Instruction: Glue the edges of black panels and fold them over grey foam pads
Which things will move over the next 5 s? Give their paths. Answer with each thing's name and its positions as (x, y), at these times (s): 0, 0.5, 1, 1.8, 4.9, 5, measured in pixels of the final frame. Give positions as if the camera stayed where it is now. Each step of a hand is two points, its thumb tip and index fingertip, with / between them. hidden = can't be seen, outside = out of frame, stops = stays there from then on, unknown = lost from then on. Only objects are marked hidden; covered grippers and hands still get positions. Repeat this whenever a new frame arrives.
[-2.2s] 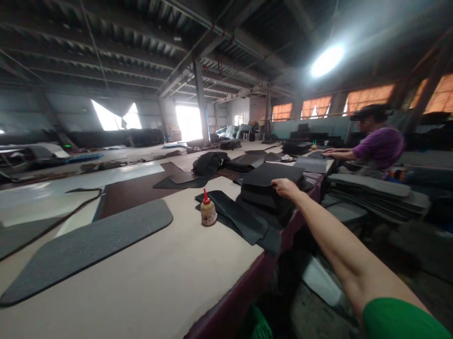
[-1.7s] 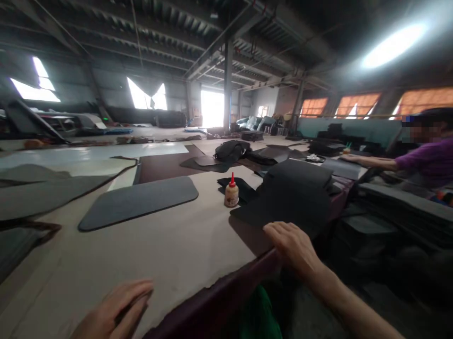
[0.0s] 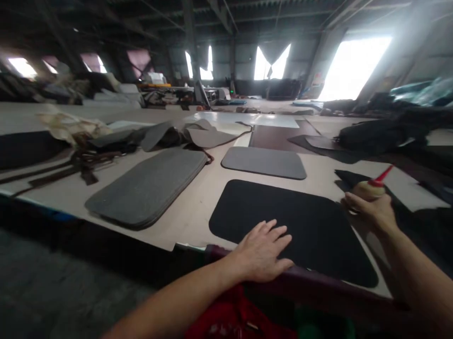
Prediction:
glue bottle with red nozzle: (322, 196) (288, 199) (256, 208) (247, 213) (405, 239) (417, 253)
left hand: (297, 265)/(293, 237) (297, 265)/(292, 238) (295, 265)/(292, 239) (295, 265)/(292, 240) (289, 258)/(292, 238) (288, 257)/(291, 237)

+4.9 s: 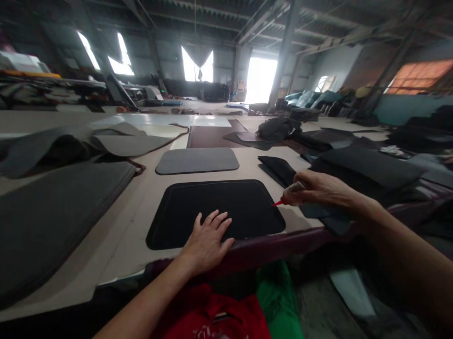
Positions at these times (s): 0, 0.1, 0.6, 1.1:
glue bottle with red nozzle: (294, 193) (299, 199) (301, 218) (236, 217)
left hand: (232, 238)/(232, 221) (231, 238)/(232, 220) (225, 233)/(230, 220) (161, 221)/(176, 202)
right hand: (292, 195)/(297, 189) (298, 204)/(304, 198) (301, 221)/(303, 213) (239, 218)/(238, 207)

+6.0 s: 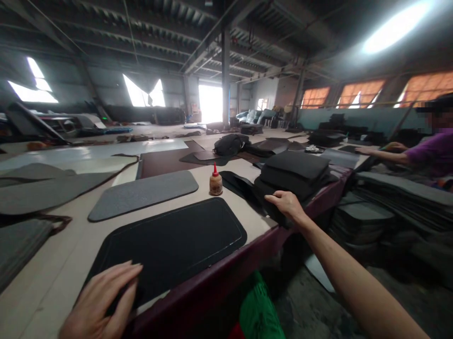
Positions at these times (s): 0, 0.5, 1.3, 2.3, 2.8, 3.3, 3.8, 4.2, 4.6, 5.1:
black leather strip: (258, 196) (254, 200) (247, 198) (246, 198) (246, 199) (245, 199) (248, 204) (255, 210) stops
left hand: (129, 288)/(140, 270) (259, 249)/(257, 222) (257, 218)/(250, 204) (256, 223)/(254, 209) (257, 229)/(257, 210) (250, 217)/(251, 216) (243, 208)/(245, 212) (252, 216)/(253, 219) (253, 216)/(249, 221) (252, 213)/(247, 223)
right hand: (266, 196)/(270, 204) (259, 200)/(263, 209) (259, 220)/(254, 217) (253, 221)/(250, 219) (252, 221)/(250, 221) (251, 218)/(251, 222) (269, 223)/(267, 231) (268, 215)/(271, 224) (270, 215)/(273, 223) (270, 235)/(274, 222)

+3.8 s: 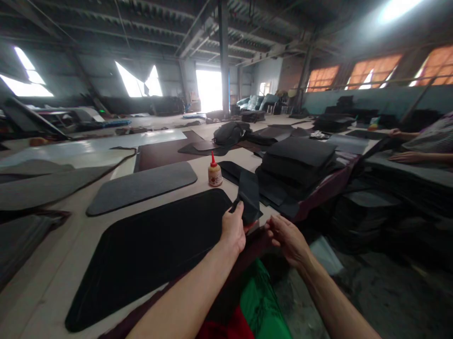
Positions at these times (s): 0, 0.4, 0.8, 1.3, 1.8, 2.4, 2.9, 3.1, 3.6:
black leather strip: (248, 195) (255, 202) (257, 201) (255, 201) (255, 199) (258, 254) (244, 226) (248, 254) (257, 271)
left hand: (243, 200)/(244, 203) (251, 207)/(253, 211) (252, 208)/(248, 214) (252, 205)/(246, 215) (264, 213)/(259, 215) (240, 205)/(266, 218) (248, 218)/(251, 206) (261, 230)/(262, 236) (266, 253)/(265, 256)
right hand: (270, 215)/(268, 222) (269, 207)/(272, 215) (271, 207)/(275, 214) (270, 228)/(276, 214) (274, 216)/(272, 224) (317, 326)/(303, 336) unknown

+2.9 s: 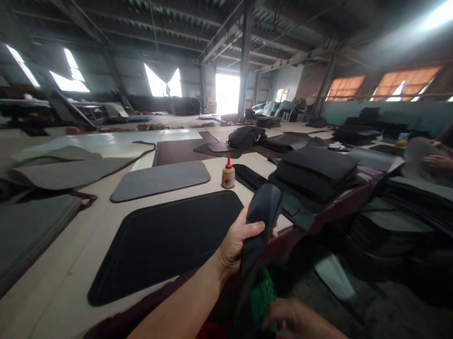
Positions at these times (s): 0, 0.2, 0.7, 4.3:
black leather strip: (259, 231) (260, 260) (270, 278) (166, 297)
left hand: (265, 223)/(267, 212) (278, 237)/(276, 244) (281, 261)/(278, 264) (161, 291)/(158, 278)

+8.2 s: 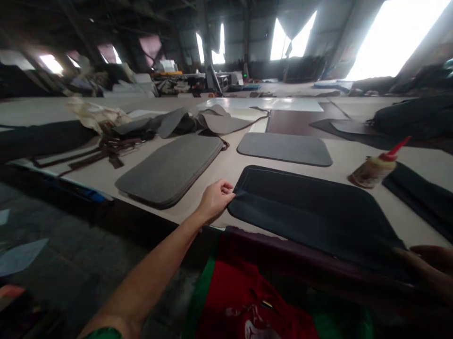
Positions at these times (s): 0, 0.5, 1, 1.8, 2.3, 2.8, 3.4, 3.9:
glue bottle with red nozzle: (374, 169) (374, 169) (374, 169) (374, 169) (374, 169) (373, 164) (301, 193) (264, 198)
black leather strip: (308, 229) (306, 228) (306, 229) (301, 224) (296, 225) stops
left hand: (233, 196)/(232, 191) (232, 197)/(231, 190) (229, 197)/(232, 189) (278, 233)/(281, 218) (234, 214)/(241, 207) (235, 214)/(240, 199) (236, 217)/(234, 183) (236, 216)/(235, 185)

